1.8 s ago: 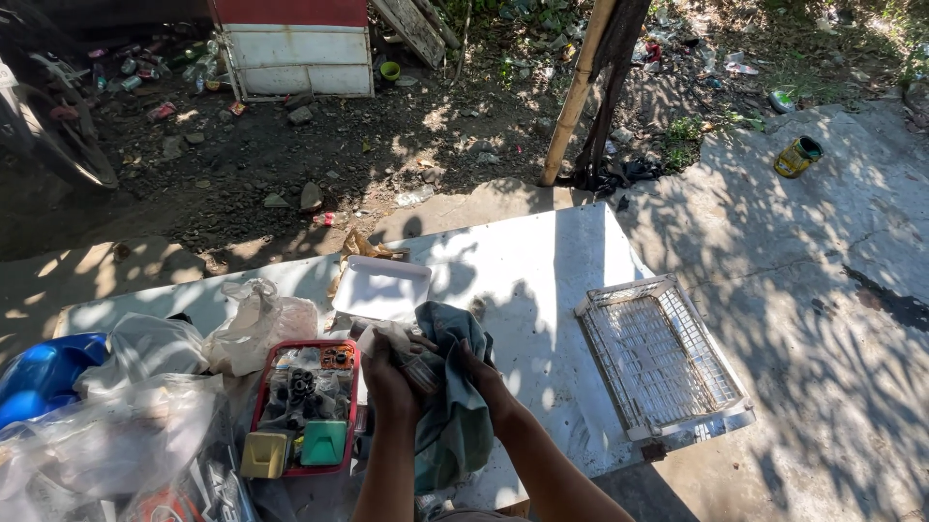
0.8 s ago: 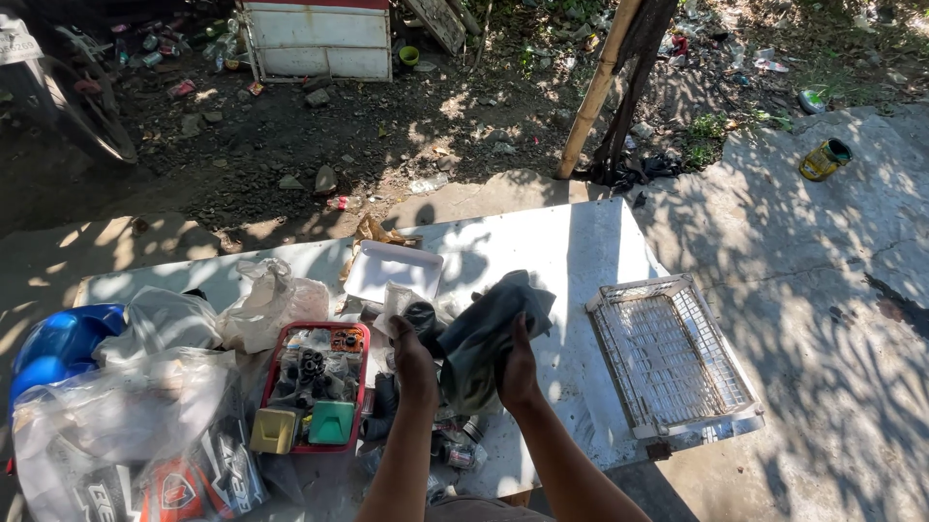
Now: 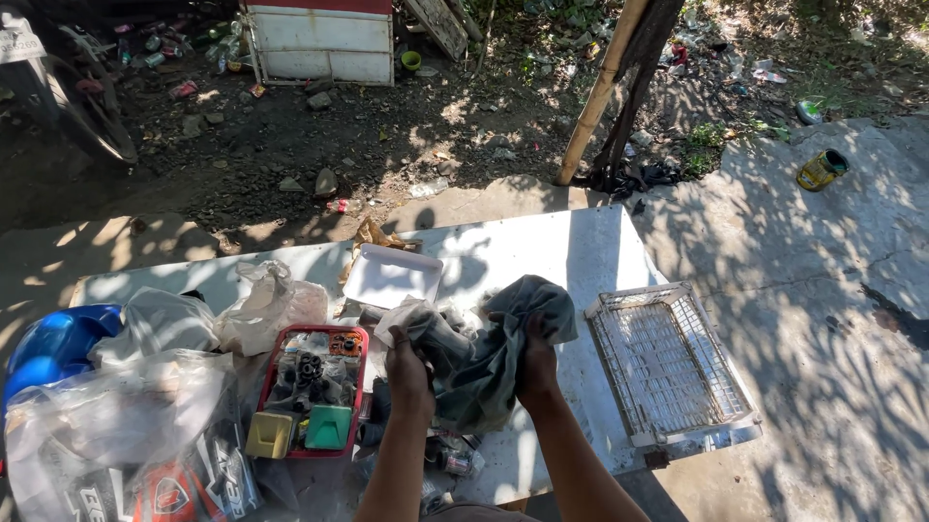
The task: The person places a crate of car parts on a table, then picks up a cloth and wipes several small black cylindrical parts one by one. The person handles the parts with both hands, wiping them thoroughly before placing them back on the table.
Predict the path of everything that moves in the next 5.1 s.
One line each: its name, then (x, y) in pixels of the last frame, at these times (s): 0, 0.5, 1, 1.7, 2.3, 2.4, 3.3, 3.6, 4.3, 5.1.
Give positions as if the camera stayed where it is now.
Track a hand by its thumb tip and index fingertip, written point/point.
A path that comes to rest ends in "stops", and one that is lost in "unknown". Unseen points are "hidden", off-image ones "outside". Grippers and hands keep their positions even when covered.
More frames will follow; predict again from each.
grey-green cloth: (501, 352) (481, 358) (493, 367) (500, 366) (535, 353) (544, 354) (537, 343) (485, 342) (453, 384) (490, 384)
black cylindrical part in clear labelled bag: (430, 336) (435, 332) (437, 353) (467, 331) (509, 319) (516, 320) (486, 339) (456, 334) (412, 342) (465, 321)
left hand: (392, 323)/(407, 327) (423, 321)/(432, 331) (402, 326)/(423, 361) (477, 340)/(468, 331) (511, 309)/(514, 314) (516, 309)/(519, 319) (466, 322)/(468, 324) (462, 329)/(465, 321) (400, 340)/(411, 343) (455, 325)/(442, 317)
right hand: (540, 314)/(521, 318) (519, 322)/(491, 325) (527, 331)/(503, 333) (496, 336)/(490, 338) (521, 328)/(526, 321) (536, 325)/(537, 319) (549, 303)/(525, 304) (482, 347)/(481, 335) (440, 382)/(446, 369) (475, 372)/(473, 358)

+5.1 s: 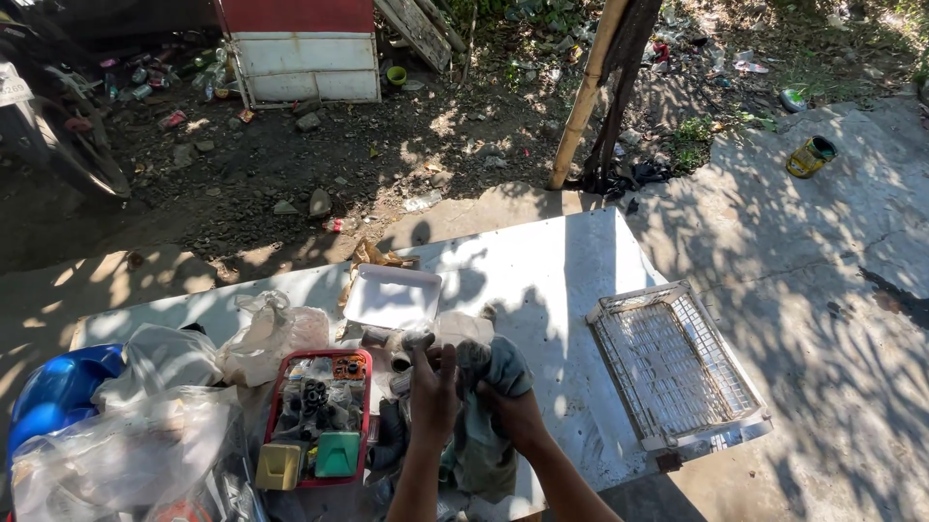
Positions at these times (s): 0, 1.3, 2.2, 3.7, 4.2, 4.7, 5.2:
grey-green cloth: (491, 406) (517, 366) (512, 342) (551, 325) (543, 349) (573, 347) (574, 353)
black cylindrical part in clear labelled bag: (460, 345) (452, 345) (478, 349) (515, 330) (523, 351) (556, 363) (524, 373)
left hand: (449, 351)/(436, 341) (463, 341)/(448, 336) (479, 345)/(489, 348) (542, 343)/(511, 328) (534, 344)/(519, 336) (549, 364)/(533, 342) (528, 401)/(512, 347)
right hand: (474, 396)/(471, 380) (524, 381)/(536, 360) (504, 353)/(504, 341) (543, 349)/(546, 333) (537, 381)/(534, 349) (575, 354)/(565, 344) (569, 373)/(567, 338)

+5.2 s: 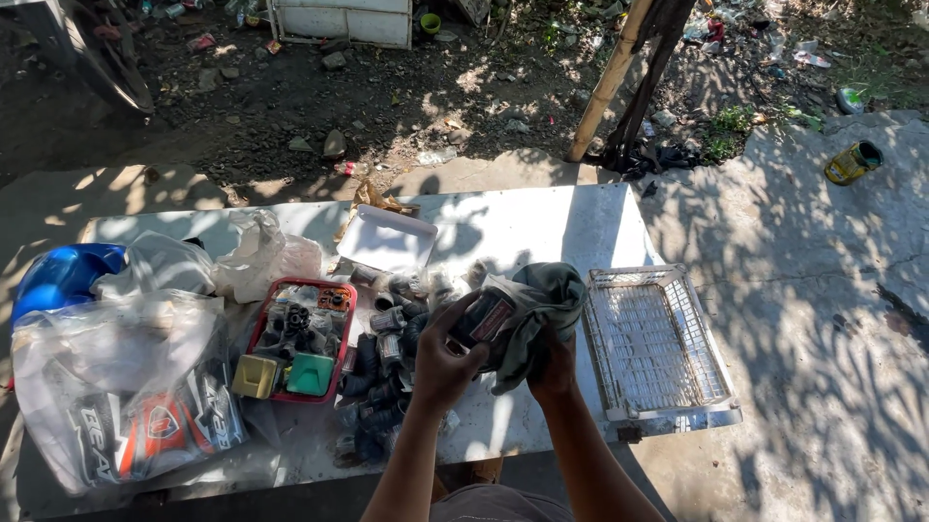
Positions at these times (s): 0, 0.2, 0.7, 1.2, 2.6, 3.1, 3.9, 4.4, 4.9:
grey-green cloth: (541, 312) (570, 315) (548, 333) (567, 333) (578, 314) (592, 306) (597, 333) (592, 303) (582, 297)
black cylindrical part in clear labelled bag: (485, 319) (466, 313) (489, 345) (522, 337) (558, 320) (574, 326) (576, 330) (545, 304) (543, 294)
left hand: (484, 345)/(479, 294) (473, 341)/(455, 297) (480, 340)/(468, 312) (505, 321)/(507, 314) (538, 294)/(541, 297) (556, 296)/(558, 302) (559, 303)/(559, 308) (507, 287)/(518, 296) (530, 311)/(534, 293)
right hand: (533, 329)/(538, 297) (520, 348)/(538, 304) (531, 335)/(547, 315) (561, 305)/(551, 297) (587, 331)/(576, 306) (606, 292)/(593, 311) (616, 311)/(597, 297) (601, 319)/(589, 307) (558, 323)/(562, 300)

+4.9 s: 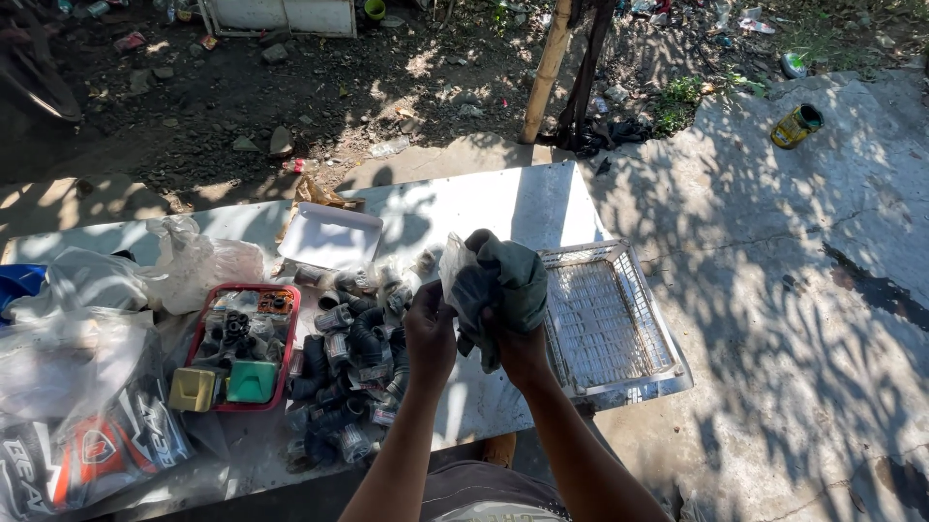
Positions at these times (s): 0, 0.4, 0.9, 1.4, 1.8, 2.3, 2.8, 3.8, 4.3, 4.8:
grey-green cloth: (508, 287) (504, 286) (520, 304) (492, 309) (478, 318) (470, 322) (485, 334) (466, 374) (510, 380) (577, 335)
black cylindrical part in clear labelled bag: (467, 287) (440, 298) (433, 297) (433, 305) (437, 310) (432, 312) (451, 315) (453, 313) (503, 326) (556, 300)
left hand: (454, 306)/(457, 287) (463, 294)/(447, 284) (420, 301)/(400, 286) (424, 302)/(420, 293) (453, 299)/(458, 304) (449, 293)/(431, 305) (464, 306)/(468, 316) (448, 303)/(421, 295) (503, 318)/(488, 318) (561, 286)/(549, 287)
right hand: (484, 316)/(490, 292) (481, 321)/(489, 308) (524, 290)/(525, 301) (482, 323)/(521, 254) (455, 320)/(479, 313) (447, 325)/(475, 286) (489, 296)/(493, 313) (463, 327)/(458, 317) (518, 326)/(515, 327) (581, 281)/(572, 297)

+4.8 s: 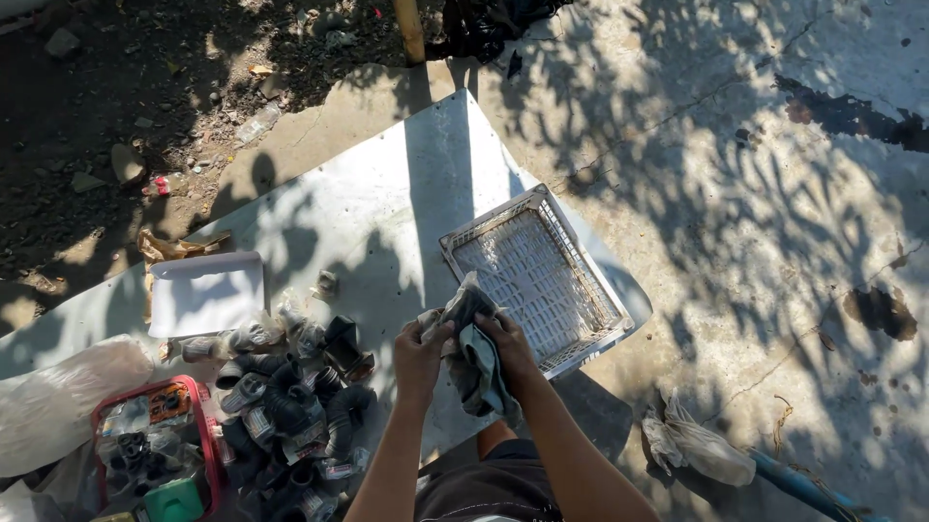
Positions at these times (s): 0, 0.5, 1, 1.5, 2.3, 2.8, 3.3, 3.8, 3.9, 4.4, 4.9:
grey-green cloth: (480, 370) (537, 349) (531, 295) (530, 270) (388, 366) (349, 413) (387, 405) (382, 406) (376, 405) (356, 392) (414, 378)
black cylindrical part in clear labelled bag: (462, 309) (524, 317) (525, 265) (529, 240) stops
black boxy plastic part: (344, 345) (344, 345) (344, 345) (344, 345) (344, 345) (344, 345) (335, 365) (343, 363) (331, 360) (312, 350) (303, 366)
left hand: (448, 321)/(440, 316) (516, 315)/(509, 302) (521, 246)/(519, 239) (520, 255)/(519, 253) (372, 353)/(368, 349) (327, 398)/(336, 398) (349, 382)/(330, 382) (361, 367)/(340, 384) (350, 361)/(330, 377) (295, 346)/(302, 349) (268, 365)/(289, 346)
right hand: (467, 312)/(472, 315) (543, 307)/(535, 315) (534, 255)/(534, 266) (533, 236)/(534, 241) (379, 346)/(376, 341) (335, 385)/(339, 382) (363, 387)/(369, 366) (360, 387)/(360, 377) (357, 382)/(357, 375) (354, 365)/(347, 365) (405, 368)/(397, 366)

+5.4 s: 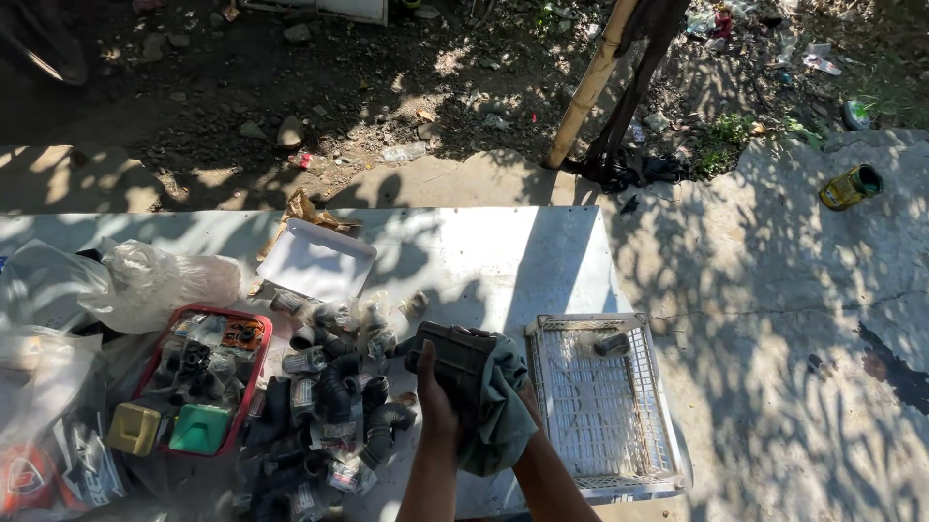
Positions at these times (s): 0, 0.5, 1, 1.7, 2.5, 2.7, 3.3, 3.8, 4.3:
grey-green cloth: (498, 410) (540, 424) (477, 422) (401, 420) (417, 399) (409, 392) (422, 382) (413, 397) (473, 381)
black boxy plastic part: (453, 360) (469, 380) (436, 381) (360, 370) (380, 355) (374, 371) (362, 364) (390, 371) (388, 367)
left hand: (427, 347)/(461, 333) (424, 354)/(466, 338) (392, 384)/(419, 357) (295, 379)/(333, 350) (317, 365)/(344, 338) (319, 371)/(333, 326) (299, 353)/(336, 326) (375, 354)/(414, 365) (328, 340)/(387, 328)
right hand: (579, 433)/(573, 426) (550, 445)/(544, 435) (465, 429)/(475, 386) (391, 421)/(383, 403) (404, 409)/(403, 383) (400, 428)/(396, 409) (415, 408)/(416, 393) (407, 405)/(398, 368) (434, 395)/(443, 352)

